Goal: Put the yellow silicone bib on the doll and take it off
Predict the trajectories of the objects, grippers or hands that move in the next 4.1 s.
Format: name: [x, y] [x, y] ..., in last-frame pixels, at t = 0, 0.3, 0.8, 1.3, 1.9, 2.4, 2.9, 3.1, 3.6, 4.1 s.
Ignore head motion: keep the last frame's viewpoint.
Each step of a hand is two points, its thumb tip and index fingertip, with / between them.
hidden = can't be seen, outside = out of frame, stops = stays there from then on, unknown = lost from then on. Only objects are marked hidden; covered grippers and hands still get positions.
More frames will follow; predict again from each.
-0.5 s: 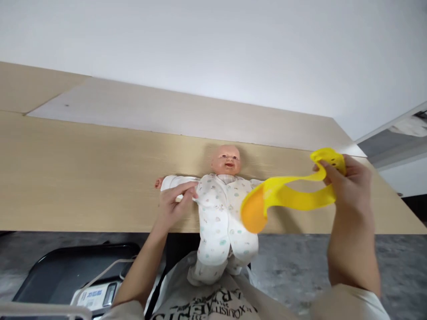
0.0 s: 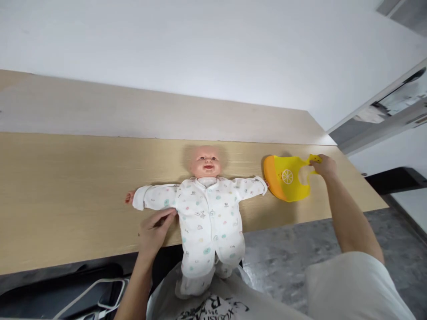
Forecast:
yellow silicone bib: [285, 182] [291, 179] stops
baby doll in white pajamas: [208, 213] [208, 213] [208, 213] [210, 212] [211, 198] [210, 145] [204, 143] [202, 143] [203, 151] [203, 152]
left hand: [175, 213]/[176, 213] [177, 214]/[177, 215] [182, 216]/[184, 219] [187, 215]/[186, 208] [205, 203]/[189, 198] [200, 153]/[187, 140] [196, 141]/[188, 133] [195, 140]/[188, 133] [194, 141]/[186, 139] [193, 142]/[188, 138]

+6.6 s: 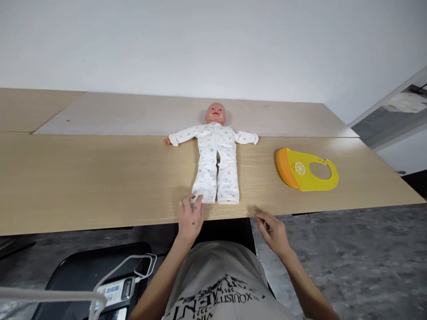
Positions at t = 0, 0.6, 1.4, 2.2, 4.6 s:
yellow silicone bib: [304, 171] [304, 171] [280, 200] [277, 209] [216, 148]
left hand: [198, 206]/[203, 199] [205, 201]/[204, 202] [254, 227]/[258, 225] [272, 221]/[272, 228] [207, 111]/[202, 110]
right hand: [259, 220]/[254, 219] [301, 193]/[302, 192] [277, 234]/[271, 215] [310, 186]/[314, 190] [234, 103]/[235, 105]

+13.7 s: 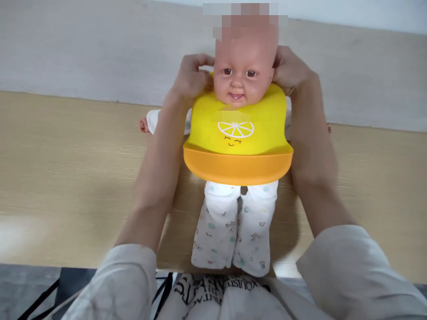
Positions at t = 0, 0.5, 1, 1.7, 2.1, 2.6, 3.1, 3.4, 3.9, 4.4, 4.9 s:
yellow silicone bib: [238, 133] [235, 130] [236, 124] [239, 123] [237, 122] [240, 125] [246, 126] [246, 125] [248, 124] [245, 128] [248, 129]
baby doll in white pajamas: [238, 147] [238, 145] [237, 143] [238, 142] [244, 169] stops
right hand: [251, 89]/[247, 63] [263, 87]/[255, 66] [260, 83]/[257, 73] [263, 87]/[256, 85] [293, 81]/[284, 92] [274, 166]/[279, 142] [276, 162]/[284, 133] [273, 155]/[285, 140] [277, 151]/[293, 139] [284, 161]/[280, 146] [295, 190]/[295, 171]

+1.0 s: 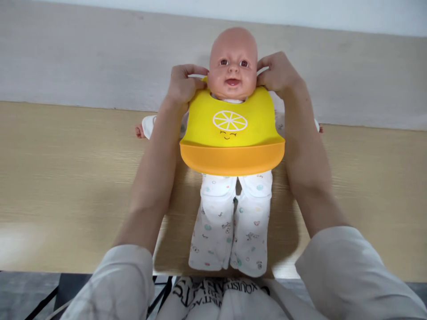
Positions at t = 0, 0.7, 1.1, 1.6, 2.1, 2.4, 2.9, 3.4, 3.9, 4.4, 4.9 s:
yellow silicone bib: [232, 127] [234, 125] [231, 125] [233, 127] [239, 128] [239, 127] [240, 125] [238, 129] stops
baby doll in white pajamas: [232, 145] [234, 145] [238, 170] stops
left hand: [218, 81]/[208, 76] [215, 86]/[212, 84] [202, 100]/[202, 100] [210, 165]/[204, 139] [220, 156]/[207, 137] [220, 155]/[206, 138] [217, 144]/[203, 132] [215, 168]/[208, 143] [201, 245]/[204, 236] [213, 277]/[225, 262] [231, 267]/[237, 254]
right hand: [253, 87]/[249, 78] [256, 91]/[249, 89] [281, 85]/[275, 95] [267, 167]/[272, 144] [268, 163]/[276, 134] [266, 157]/[278, 141] [269, 152]/[285, 140] [277, 162]/[274, 148] [288, 190]/[288, 171] [288, 247]/[285, 240] [287, 250]/[283, 244]

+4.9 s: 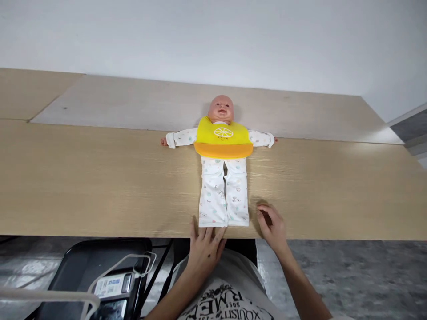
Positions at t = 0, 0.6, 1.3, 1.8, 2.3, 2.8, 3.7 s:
left hand: [222, 237]/[226, 226] [233, 236]/[225, 219] [219, 219]/[225, 203] [209, 243]/[214, 236] [194, 160]/[197, 162] [195, 152]/[195, 152] [195, 113]/[196, 114]
right hand: [260, 213]/[257, 209] [241, 226]/[241, 224] [216, 230]/[212, 230] [237, 221]/[234, 222] [252, 163]/[250, 165] [250, 156]/[250, 160] [241, 117]/[240, 118]

